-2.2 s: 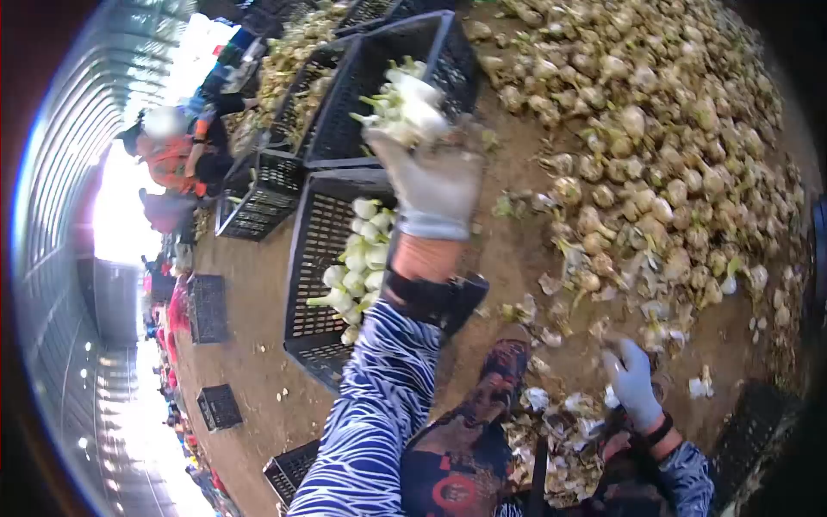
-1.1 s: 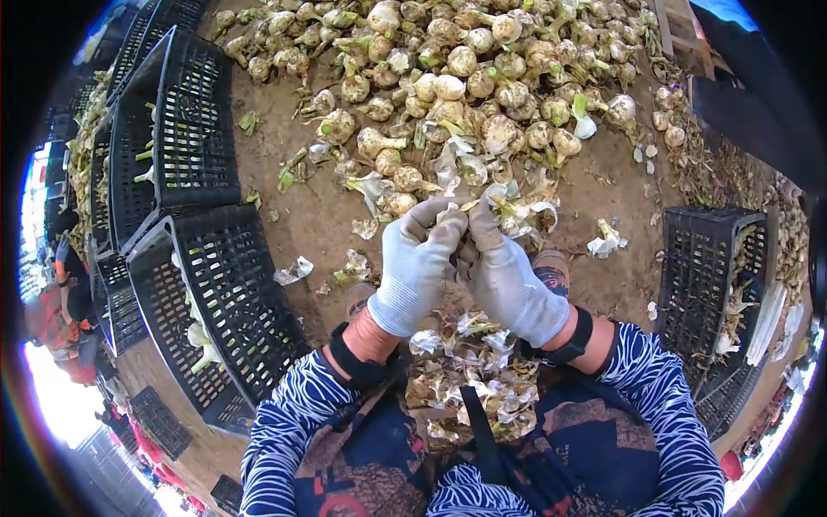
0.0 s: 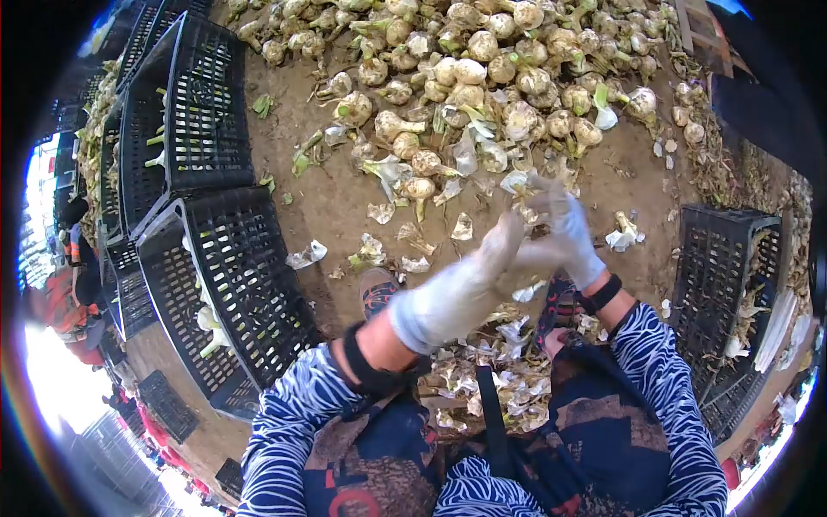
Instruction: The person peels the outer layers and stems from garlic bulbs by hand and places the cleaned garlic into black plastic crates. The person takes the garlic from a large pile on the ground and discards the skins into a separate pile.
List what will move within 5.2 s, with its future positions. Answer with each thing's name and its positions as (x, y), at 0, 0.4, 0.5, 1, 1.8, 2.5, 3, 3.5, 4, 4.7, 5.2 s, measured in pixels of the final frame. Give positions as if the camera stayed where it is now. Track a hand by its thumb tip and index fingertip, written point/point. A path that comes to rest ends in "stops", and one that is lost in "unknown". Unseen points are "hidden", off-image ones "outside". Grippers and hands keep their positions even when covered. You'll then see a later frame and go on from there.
garlic bulb with long pale stem: (426, 163) (447, 174) (452, 176) (477, 190) (467, 201) (461, 196) (474, 208) (474, 208) (467, 196) (471, 198) (464, 226)
small garlic bulb with green stem: (417, 189) (443, 209) (450, 214) (481, 239) hidden hidden hidden hidden hidden hidden hidden
left hand: (499, 220)/(563, 249) (434, 183)/(448, 162) (433, 183)/(444, 162) (467, 195)/(467, 166) (475, 230)/(461, 172) (478, 221)/(460, 179) (485, 239)/(472, 178) (487, 235)/(472, 174) (441, 195)/(452, 170) (468, 196)/(455, 166) (460, 251)/(460, 194)
right hand: (551, 217)/(536, 184) (524, 204)/(525, 183) (517, 213)/(519, 189) (498, 169)/(482, 169) (515, 198)/(483, 192) (497, 199)/(484, 196) (489, 198)/(482, 198) (502, 202)/(490, 204) (491, 196)/(480, 199) (492, 182)/(487, 176) (531, 190)/(527, 151)

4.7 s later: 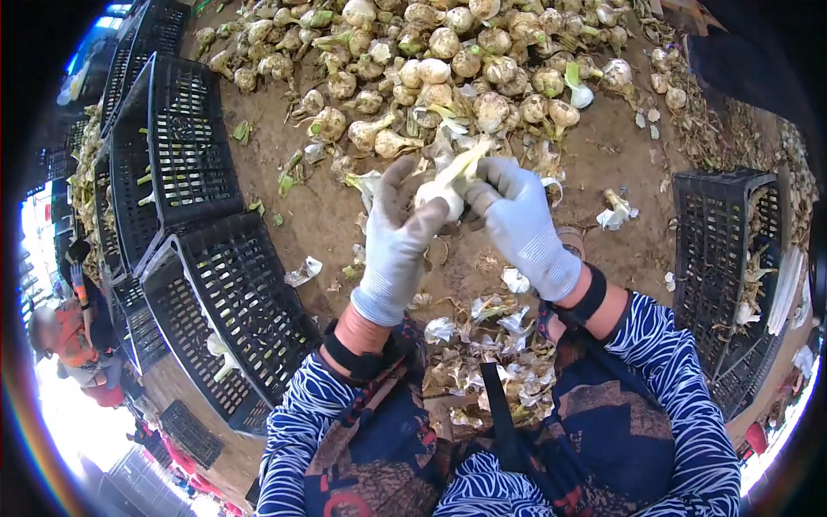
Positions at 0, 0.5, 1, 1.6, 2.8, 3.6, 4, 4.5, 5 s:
garlic bulb with long pale stem: (439, 199) (437, 228) (438, 244) (426, 229) (472, 216) (456, 235) (435, 228) (436, 229) (446, 225)
left hand: (436, 197)/(424, 169) (436, 253)/(433, 195) (427, 259)/(434, 211) (414, 236)/(410, 187) (442, 231)/(449, 229) (452, 255)/(458, 257) (436, 241)/(451, 241) (441, 248)/(446, 254) (446, 250)/(451, 245)
right hand: (460, 180)/(455, 174) (507, 181)/(497, 142) (456, 219)/(454, 228) (458, 218)/(456, 213) (471, 229)/(461, 202) (479, 183)/(480, 174) (464, 234)/(459, 220) (488, 196)/(478, 172) (477, 199)/(475, 184)

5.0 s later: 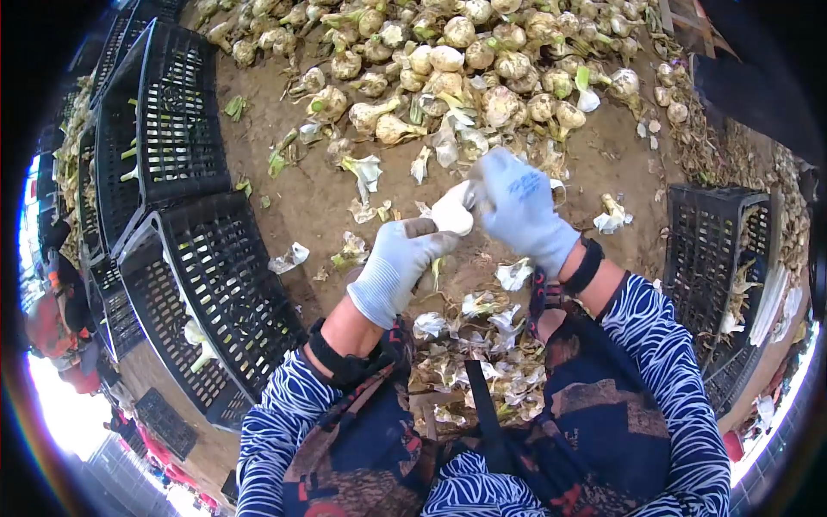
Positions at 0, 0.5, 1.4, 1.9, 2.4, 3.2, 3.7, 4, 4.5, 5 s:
garlic bulb with long pale stem: (452, 217) (443, 209) (420, 238) (409, 242) (103, 172) hidden hidden hidden hidden hidden
small garlic bulb with green stem: hidden hidden hidden hidden hidden (462, 216) (451, 223) (444, 209) (442, 212) (439, 175)
left hand: (453, 242)/(456, 238) (439, 232)/(432, 210) (422, 239)/(424, 223) (412, 236)/(409, 222) (174, 155)/(176, 134) (454, 192)/(453, 181) (470, 229)/(453, 193) (461, 216)/(436, 173) (458, 227)/(430, 161) (425, 175)/(428, 159)
right hand: (485, 192)/(484, 177) (474, 198)/(462, 182) (411, 235)/(421, 220) (420, 243)/(407, 221) (473, 204)/(468, 197) (468, 197)/(467, 188) (463, 203)/(462, 210) (477, 198)/(459, 191) (464, 200)/(463, 197) (467, 198)/(458, 189)

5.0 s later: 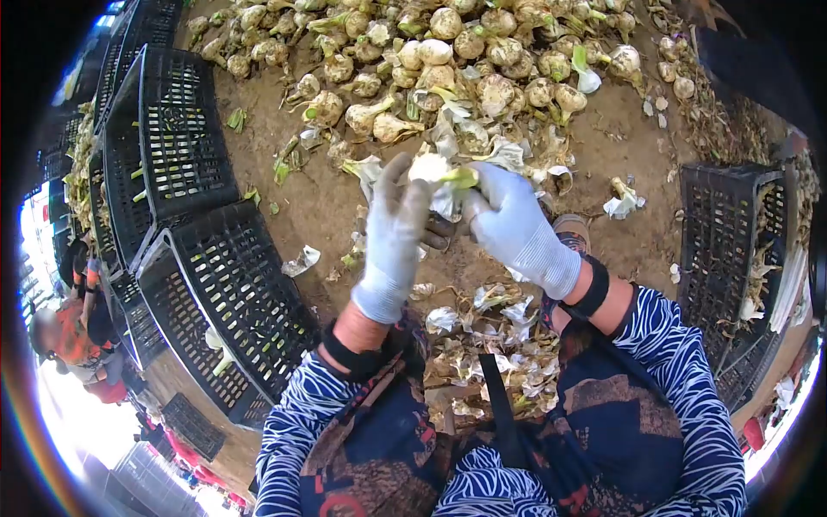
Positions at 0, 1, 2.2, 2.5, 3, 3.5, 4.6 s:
small garlic bulb with green stem: (429, 173) (414, 191) (424, 187) (424, 198) (412, 198) (420, 204) (406, 196)
left hand: (412, 175)/(418, 157) (386, 178)/(415, 157) (414, 189)/(424, 165) (407, 193)/(422, 171) (404, 200)/(401, 175) (408, 202)/(408, 178) (419, 214)/(378, 156)
right hand: (460, 194)/(452, 184) (486, 158)/(469, 167) (429, 200)/(431, 165) (429, 185)/(433, 179) (435, 204)/(431, 180) (440, 193)/(440, 184) (428, 193)/(420, 180)

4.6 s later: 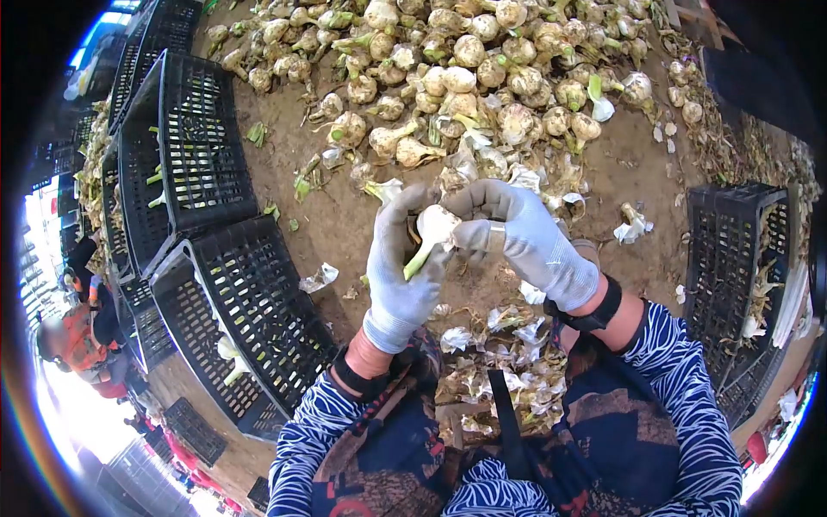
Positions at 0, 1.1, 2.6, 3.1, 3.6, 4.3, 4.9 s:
small garlic bulb with green stem: (437, 226) (444, 255) (492, 236) hidden hidden (441, 258) (468, 272)
large garlic bulb with thick stem: (384, 141) (384, 141) (384, 141) (381, 142) (427, 178) (457, 224) (455, 205)
left hand: (448, 244)/(410, 186) (449, 261)/(431, 211) (480, 241)/(476, 209) (374, 176)/(369, 147) (440, 198)/(418, 153) (482, 251)/(432, 194) (452, 213)/(447, 188)
right hand: (460, 226)/(449, 211) (467, 253)/(468, 239) (476, 172)/(472, 167) (480, 216)/(481, 201) (474, 187)/(476, 175) (504, 227)/(467, 197) (498, 233)/(480, 213)

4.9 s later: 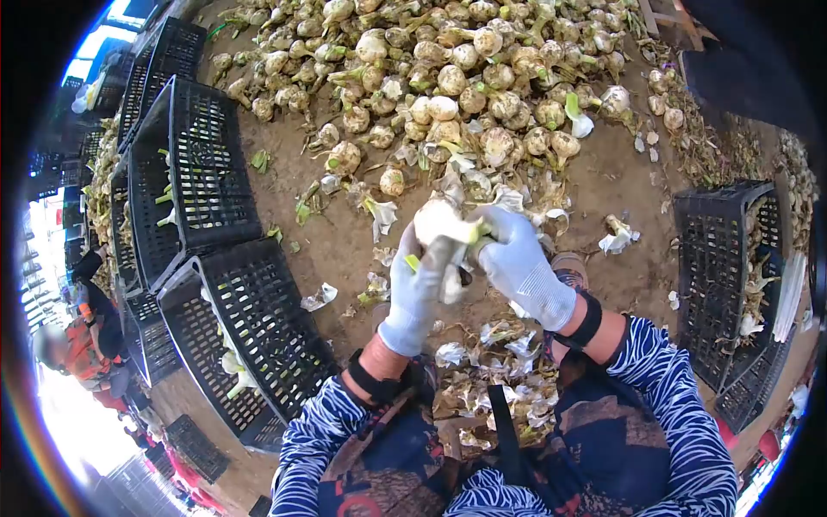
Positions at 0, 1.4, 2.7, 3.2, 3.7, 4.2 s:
small garlic bulb with green stem: (448, 283) (435, 289) (439, 287) (445, 279) (429, 282) (417, 287)
large garlic bulb with thick stem: (437, 224) (484, 217) (450, 235) (431, 228) (436, 240) (433, 249)
left hand: (430, 230)/(430, 209) (436, 258)/(440, 251) (426, 239)/(455, 228) (438, 240)/(413, 210) (414, 237)/(434, 216) (404, 248)/(432, 227)
right hand: (475, 247)/(460, 230) (479, 230)/(475, 207) (457, 249)/(447, 215) (464, 243)/(463, 228) (470, 261)/(458, 247) (533, 189)/(511, 183)

